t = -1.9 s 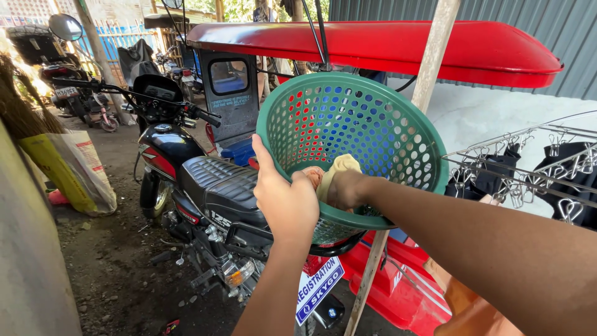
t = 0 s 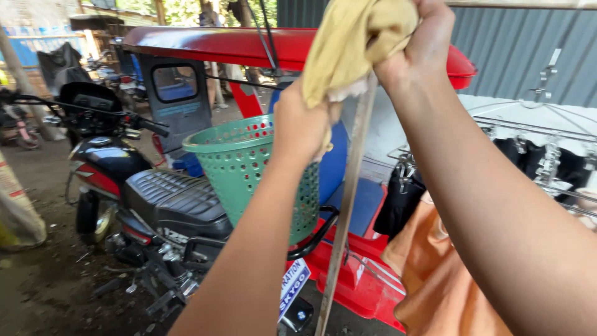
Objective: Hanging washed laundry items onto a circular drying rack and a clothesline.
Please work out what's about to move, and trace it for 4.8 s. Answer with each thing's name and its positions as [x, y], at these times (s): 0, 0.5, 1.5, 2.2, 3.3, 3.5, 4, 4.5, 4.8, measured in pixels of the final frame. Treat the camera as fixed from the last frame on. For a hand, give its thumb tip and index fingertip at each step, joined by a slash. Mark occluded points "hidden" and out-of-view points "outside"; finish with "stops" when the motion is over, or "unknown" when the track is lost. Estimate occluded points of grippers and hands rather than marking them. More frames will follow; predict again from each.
yellow underwear: [354, 42] [355, 118] [477, 171] outside [391, 225] [383, 216] [403, 228] [367, 234] [378, 247]
left hand: [326, 97]/[323, 74] [344, 94]/[331, 72] [478, 134]/[455, 119] outside [368, 168]/[382, 192] [363, 151]/[372, 173] [381, 140]/[379, 176] [375, 164]/[379, 191] [377, 184]/[370, 201]
right hand: outside [351, 191]/[352, 129] [547, 181]/[518, 137] outside/[537, 262] [364, 233]/[384, 217] [369, 235]/[379, 200] [428, 205]/[375, 241] [344, 246]/[347, 244] [348, 254]/[365, 252]

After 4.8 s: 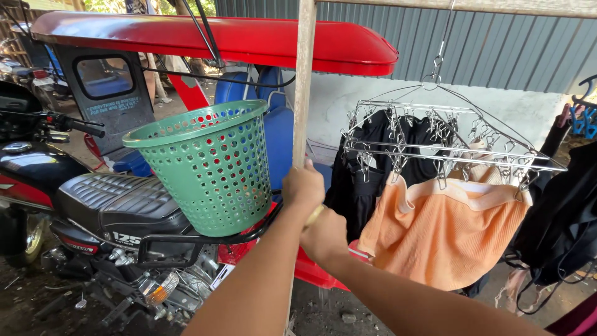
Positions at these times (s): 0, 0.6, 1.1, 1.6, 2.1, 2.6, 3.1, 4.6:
yellow underwear: [314, 215] [313, 211] [312, 208] [318, 214] [322, 202] [318, 216] [326, 227] [341, 175]
left hand: [309, 159]/[306, 176] [334, 191]/[328, 209] [280, 164]/[296, 175] [303, 170]/[290, 188] [298, 160]/[303, 160] [284, 155]/[284, 146] [307, 151]/[322, 158] [294, 129]/[347, 121]
right hand: [288, 223]/[303, 220] [318, 253]/[319, 249] [315, 228]/[314, 209] [340, 176]/[327, 180] [342, 190]/[354, 178] [336, 183]/[326, 197] [344, 166]/[343, 177] [311, 217]/[300, 219]

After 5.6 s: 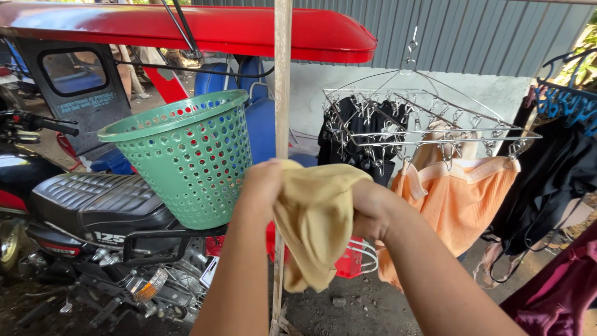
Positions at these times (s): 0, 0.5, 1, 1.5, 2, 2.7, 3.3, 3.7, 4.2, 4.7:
yellow underwear: [315, 219] [287, 192] [313, 182] [284, 180] [280, 204] [275, 206] [280, 207] [292, 206] [303, 211] [317, 206]
left hand: [279, 161]/[291, 165] [224, 116]/[233, 115] [296, 126]/[288, 97] [246, 117]/[220, 86] [217, 143]/[205, 124] [225, 145]/[215, 132] [232, 143]/[204, 134] [230, 136]/[212, 142] [217, 149]/[207, 151] [245, 181]/[229, 153]
right hand: [315, 174]/[301, 182] [334, 182]/[337, 170] [320, 210]/[308, 197] [328, 185]/[332, 187] [338, 160]/[326, 170] [326, 171]/[321, 148] [350, 154]/[328, 159] [321, 195]/[313, 170] [346, 156]/[360, 161] [364, 166]/[386, 161]

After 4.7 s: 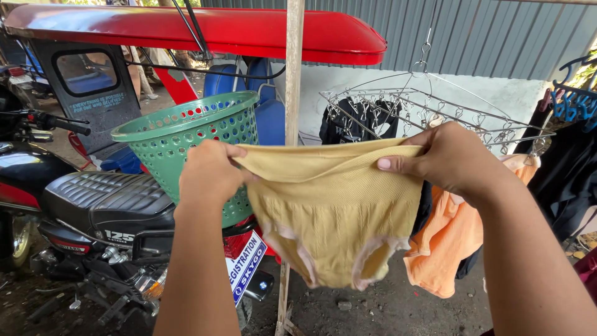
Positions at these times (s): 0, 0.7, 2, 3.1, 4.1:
yellow underwear: [329, 207] [330, 203] [403, 243] [465, 261] [439, 241]
left hand: [259, 181]/[243, 154] [249, 149]/[241, 141] [427, 174]/[406, 164] [491, 188]/[481, 185] [444, 163]/[452, 156]
right hand: [377, 168]/[398, 164] [398, 155]/[417, 160] [425, 146]/[420, 148] [481, 186]/[485, 188] [489, 189]/[484, 182]

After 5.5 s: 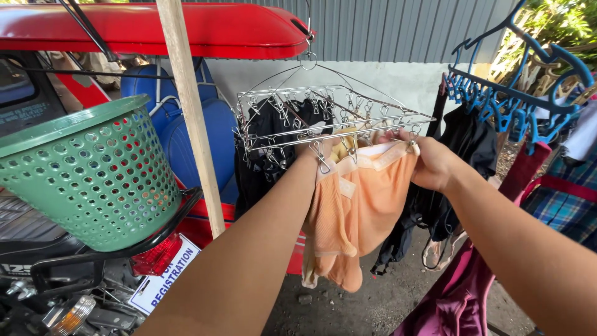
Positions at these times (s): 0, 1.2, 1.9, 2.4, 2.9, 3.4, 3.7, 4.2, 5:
yellow underwear: [343, 154] [339, 150] [307, 257] [309, 263] [307, 266] [308, 261] [315, 256] [318, 248] [335, 158]
left hand: [339, 137]/[333, 144] [340, 139]/[347, 138] [347, 146]/[339, 152] [349, 159]/[344, 166] [350, 159]/[345, 167] [348, 169]/[342, 160] [348, 161]/[346, 159] [344, 144]/[342, 142] [303, 153]/[304, 159]
right hand: [403, 131]/[392, 135] [354, 126]/[344, 124] [355, 127]/[346, 125] [356, 126]/[346, 125] [354, 126]/[345, 126] [356, 128]/[350, 122] [356, 126]/[350, 123] [357, 127]/[350, 125] [392, 148]/[384, 146]

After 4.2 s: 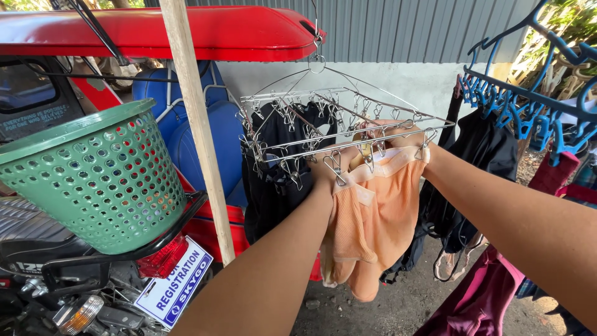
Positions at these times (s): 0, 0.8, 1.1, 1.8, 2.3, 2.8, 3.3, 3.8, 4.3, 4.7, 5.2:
yellow underwear: [327, 257] [346, 161] [351, 161] [312, 166] [313, 166] [312, 166] [301, 179] [304, 177] [308, 175] stops
left hand: [355, 148]/[353, 146] [313, 157]/[314, 162] [306, 155]/[302, 155] [307, 160]/[303, 150] [310, 159]/[308, 151] [305, 153]/[305, 151] [292, 154]/[288, 152] [294, 154]/[294, 152] [298, 143]/[297, 138] [295, 147]/[297, 143] [302, 179]/[299, 196]
right hand: [370, 130]/[362, 129] [406, 152]/[398, 150] [434, 63]/[430, 62] [307, 138]/[310, 137] [309, 134]/[309, 135] [309, 135]/[306, 132] [310, 136]/[307, 135] [312, 135]/[310, 134] [316, 137]/[314, 135] [315, 136]/[311, 135] [322, 122]/[315, 120]

